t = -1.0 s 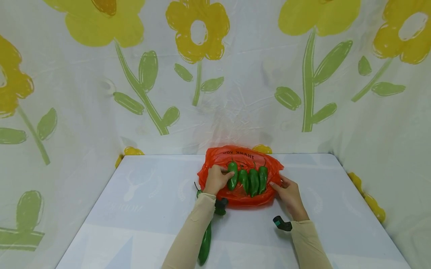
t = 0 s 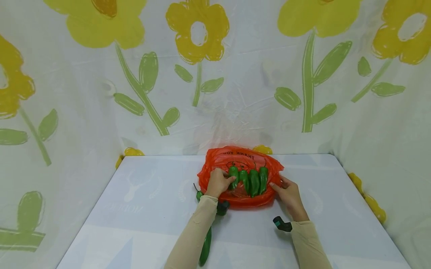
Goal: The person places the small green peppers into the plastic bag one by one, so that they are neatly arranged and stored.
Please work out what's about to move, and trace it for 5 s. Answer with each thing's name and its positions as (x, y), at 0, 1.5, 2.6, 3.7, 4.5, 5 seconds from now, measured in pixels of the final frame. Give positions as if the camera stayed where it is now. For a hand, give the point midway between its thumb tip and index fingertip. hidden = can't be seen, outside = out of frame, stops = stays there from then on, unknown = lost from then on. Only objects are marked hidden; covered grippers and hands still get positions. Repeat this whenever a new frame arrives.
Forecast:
left hand: (232, 179) (233, 183) (236, 185) (233, 178) (222, 172) (209, 174)

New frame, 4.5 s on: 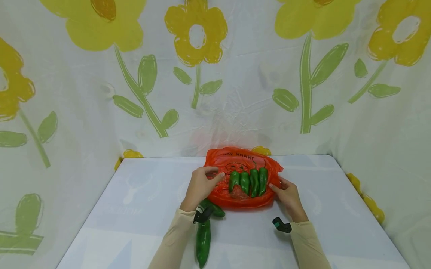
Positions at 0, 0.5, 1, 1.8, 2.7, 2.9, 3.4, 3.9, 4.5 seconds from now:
left hand: (221, 173) (208, 175) (195, 184) (189, 208) (198, 229) (199, 230) (201, 234) (201, 235) (198, 233)

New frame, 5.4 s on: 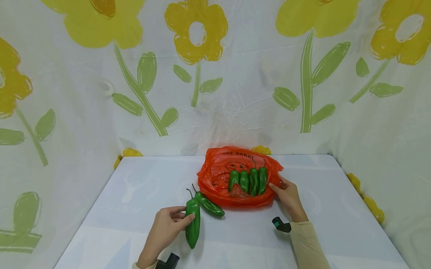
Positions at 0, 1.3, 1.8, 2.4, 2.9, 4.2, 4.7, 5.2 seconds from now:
small green pepper: (193, 223) (196, 196) (199, 188) (204, 180) (208, 175) (216, 171) (218, 170) (219, 169)
left hand: (190, 213) (193, 187) (196, 179) (202, 172) (206, 168) (214, 164) (216, 163) (218, 162)

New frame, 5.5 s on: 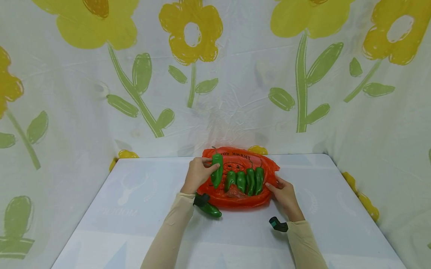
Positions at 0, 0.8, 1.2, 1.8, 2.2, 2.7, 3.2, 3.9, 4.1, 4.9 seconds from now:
small green pepper: (218, 170) (221, 173) (221, 175) (222, 177) (221, 178) (221, 179) (222, 180) stops
left hand: (215, 163) (220, 167) (220, 169) (220, 175) (218, 176) (219, 179) (218, 180) (219, 181) stops

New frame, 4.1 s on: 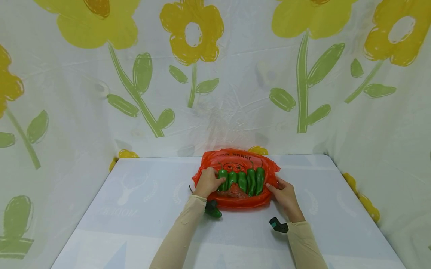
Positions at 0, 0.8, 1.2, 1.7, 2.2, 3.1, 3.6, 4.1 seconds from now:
left hand: (220, 181) (222, 183) (222, 184) (222, 184) (223, 186) (223, 177) (212, 170) (198, 174)

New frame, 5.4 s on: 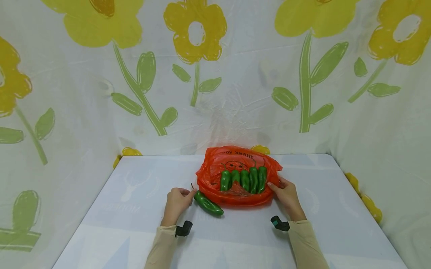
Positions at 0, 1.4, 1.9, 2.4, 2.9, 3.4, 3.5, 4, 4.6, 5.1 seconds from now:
small green pepper: (208, 204) (208, 204) (206, 204) (200, 203) (195, 200) (192, 197) (191, 196) (189, 193) (191, 187) (192, 183)
left hand: (192, 194) (198, 197) (194, 195) (191, 193) (187, 190) (184, 186) (184, 185) (182, 182) (183, 174) (185, 170)

